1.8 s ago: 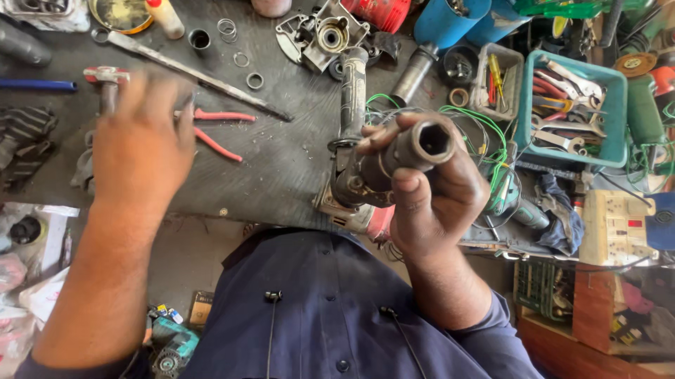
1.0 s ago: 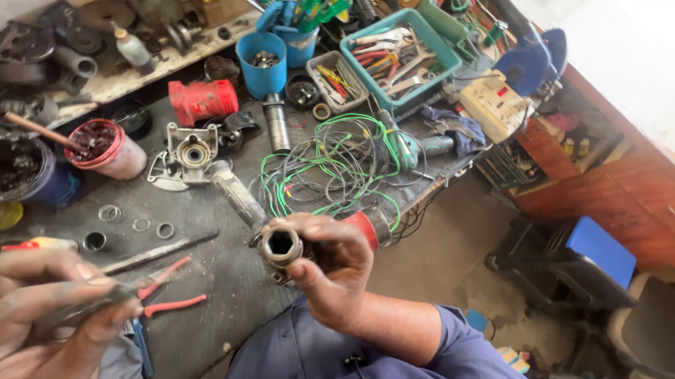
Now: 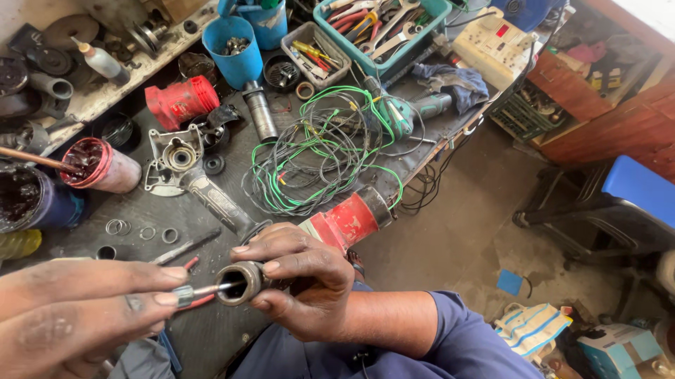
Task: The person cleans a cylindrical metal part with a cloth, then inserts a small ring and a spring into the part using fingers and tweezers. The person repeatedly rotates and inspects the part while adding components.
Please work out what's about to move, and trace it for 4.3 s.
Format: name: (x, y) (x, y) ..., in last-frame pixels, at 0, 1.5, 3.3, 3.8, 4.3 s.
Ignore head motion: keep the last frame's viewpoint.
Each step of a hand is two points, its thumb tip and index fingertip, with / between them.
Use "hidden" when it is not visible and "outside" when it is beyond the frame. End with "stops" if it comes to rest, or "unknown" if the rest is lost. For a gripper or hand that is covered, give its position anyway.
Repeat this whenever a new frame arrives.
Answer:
rotary hammer with cylindrical metal nose and red body: (290, 255) (348, 233) (279, 260) (235, 277) (245, 277)
small screwdriver with greenish handle: (192, 294) hidden hidden (81, 336) outside
left hand: (121, 318)/(129, 286) (303, 308)/(364, 191) unknown
right hand: (259, 307)/(267, 270) (255, 268)/(267, 257) (254, 285)/(260, 262) (281, 290)/(280, 262) (297, 293)/(289, 253)

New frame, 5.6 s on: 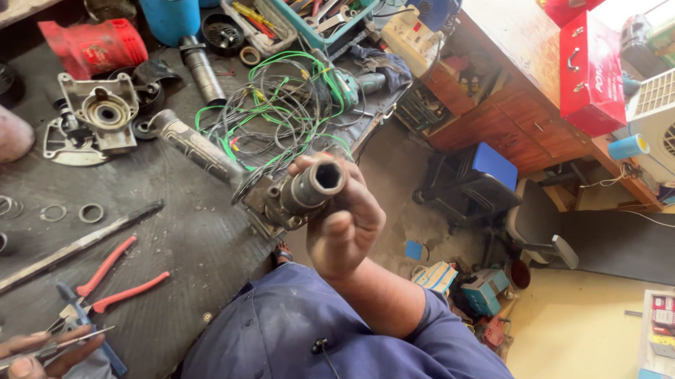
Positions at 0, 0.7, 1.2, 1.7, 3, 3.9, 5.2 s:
rotary hammer with cylindrical metal nose and red body: (287, 198) (314, 179) (310, 186) (328, 188) (354, 145) (257, 202) (315, 176)
small screwdriver with greenish handle: (53, 346) (140, 290) (169, 276) (205, 257) hidden (188, 267) (188, 267)
metal coil spring: (8, 206) (8, 206) (8, 206) (8, 206) (8, 206) (8, 206) (324, 174)
left hand: (35, 345)/(52, 330) (147, 288)/(143, 265) (207, 278)/(212, 257) (228, 244)/(215, 223) (303, 165)/(285, 147) (89, 313)/(79, 317) (318, 197)/(356, 116)
right hand: (343, 227)/(326, 177) (343, 193)/(284, 166) (330, 184)/(281, 190) (358, 191)/(305, 168) (299, 195)/(263, 155) (316, 211)/(277, 150) (283, 217)/(280, 171)

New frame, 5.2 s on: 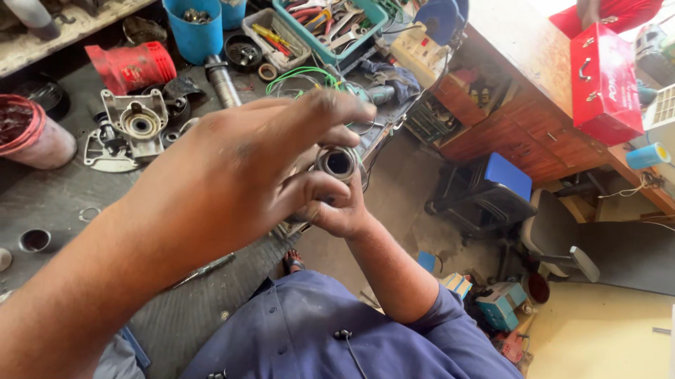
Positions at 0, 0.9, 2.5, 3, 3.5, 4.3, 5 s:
rotary hammer with cylindrical metal nose and red body: (329, 174) (318, 170) (359, 167) (391, 146) (378, 147) (283, 185) (290, 208)
metal coil spring: (337, 163) (328, 152) hidden hidden hidden (317, 138) (337, 175)
dark metal sleeve: (35, 241) (35, 241) hidden hidden hidden (44, 230) (187, 259)
left hand: (333, 182)/(365, 109) (333, 171)/(341, 128) unknown
right hand: (300, 210)/(297, 169) (291, 191)/(318, 113) (375, 193)/(342, 156) (407, 157)/(372, 123) (312, 163)/(279, 132) (273, 159)/(298, 106) (296, 194)/(334, 137)

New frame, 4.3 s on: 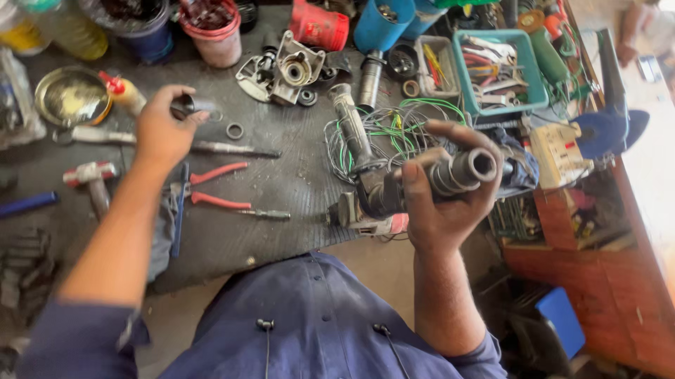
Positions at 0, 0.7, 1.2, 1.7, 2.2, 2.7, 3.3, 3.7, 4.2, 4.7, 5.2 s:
rotary hammer with cylindrical metal nose and red body: (401, 192) (395, 215) (429, 206) (453, 185) (466, 197) (473, 194) (468, 195) (461, 188) (425, 192) (404, 177) (401, 171)
metal coil spring: (460, 173) (459, 216) (449, 204) hidden hidden hidden hidden hidden hidden hidden hidden
dark metal sleeve: (185, 106) (274, 198) (398, 183) (490, 186) (459, 205) (471, 214) (458, 227) (454, 220) (479, 175) (411, 129) (405, 120)
left hand: (216, 112)/(196, 86) (259, 228)/(272, 169) (407, 231)/(404, 136) (469, 228)/(484, 166) (493, 238)/(479, 103) (498, 252)/(521, 138) (497, 238)/(515, 165) (486, 220)/(516, 150) (551, 211)/(553, 118) (515, 134)/(491, 87) (512, 128)/(482, 83)
right hand: (411, 166)/(461, 136) (414, 208)/(476, 181) (409, 195)/(501, 168) (533, 253)/(539, 116) (422, 218)/(445, 205) (418, 242)/(438, 221) (421, 259)/(438, 208) (406, 239)/(421, 207) (394, 229)/(411, 152) (381, 198)/(399, 135) (381, 197)/(396, 133)

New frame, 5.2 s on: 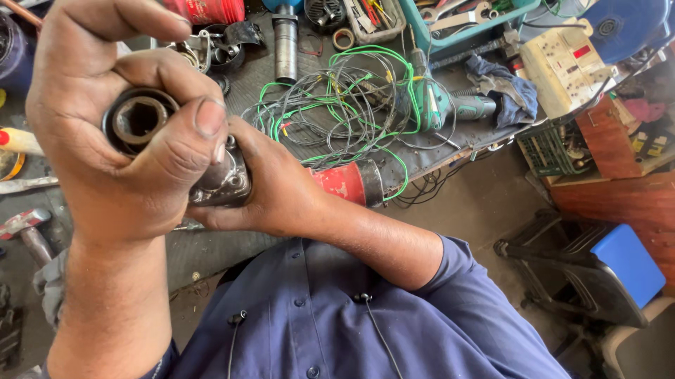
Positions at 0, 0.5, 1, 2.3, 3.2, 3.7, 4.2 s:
rotary hammer with cylindrical metal nose and red body: (224, 177) (222, 175) (229, 194) (226, 192) (204, 226) (196, 219) (184, 228)
metal coil spring: hidden hidden hidden (47, 113) (209, 181) (212, 172) (211, 173)
dark metal sleeve: (141, 122) (134, 109) (144, 150) (0, 164) hidden hidden hidden
left hand: (221, 107)/(164, 42) (226, 89)/outside (212, 132)/(152, 36) (22, 159)/(43, 128) (218, 182)/(207, 168) (220, 178)/(206, 166) (207, 177)/(182, 166)
right hand: (196, 218)/(196, 130) (193, 215)/(204, 128) (202, 234)/(203, 137) (197, 240)/(208, 157) (190, 224)/(178, 200) (186, 214)/(179, 193) (200, 208)/(193, 195)

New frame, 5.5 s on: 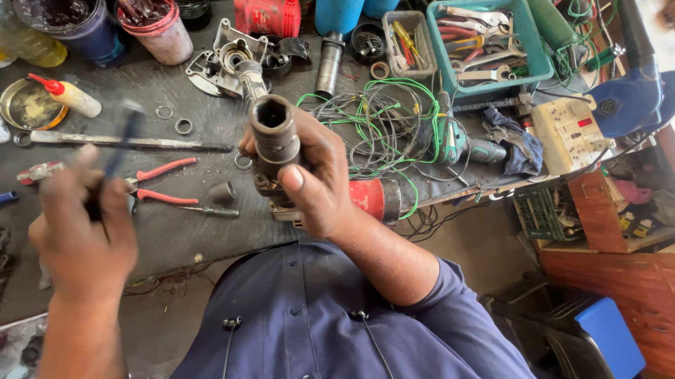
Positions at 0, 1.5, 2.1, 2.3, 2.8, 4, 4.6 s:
rotary hammer with cylindrical metal nose and red body: (285, 184) (287, 171) (287, 168) (286, 167) (291, 170) (288, 173) (288, 184)
blue cleaning brush: (114, 163) (236, 175) (237, 165) (242, 167) (241, 164) (237, 168) (75, 145)
left hand: (115, 189)/(93, 170) (202, 202)/(201, 198) (198, 197)/(202, 187) (202, 201)/(204, 189) (202, 197)/(199, 193) (199, 198)/(191, 198) (112, 206)/(93, 184)
right hand: (290, 180)/(259, 148) (288, 146)/(255, 111) (284, 137)/(257, 106) (281, 139)/(253, 105) (284, 135)/(261, 99) (281, 145)/(259, 103) (295, 168)/(255, 146)

